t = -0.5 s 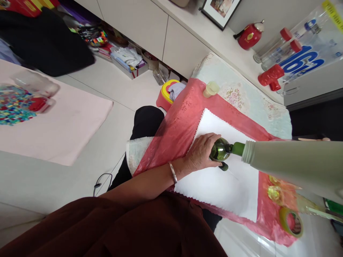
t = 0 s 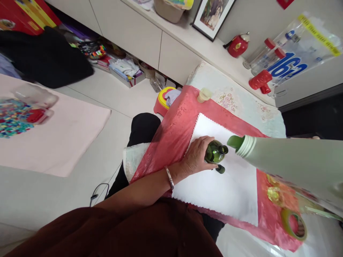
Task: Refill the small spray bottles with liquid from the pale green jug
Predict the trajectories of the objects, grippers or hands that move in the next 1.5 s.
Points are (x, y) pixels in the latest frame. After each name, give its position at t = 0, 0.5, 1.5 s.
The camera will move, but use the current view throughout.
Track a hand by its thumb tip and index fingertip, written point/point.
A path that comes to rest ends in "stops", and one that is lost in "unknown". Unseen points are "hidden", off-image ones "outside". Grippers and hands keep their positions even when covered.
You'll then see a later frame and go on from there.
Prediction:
pale green detergent jug: hidden (313, 134) (256, 137)
small dark green bottle: (214, 152) (212, 150) (209, 147)
left hand: (217, 166)/(217, 139) (214, 164)/(211, 138) (216, 162)/(205, 134)

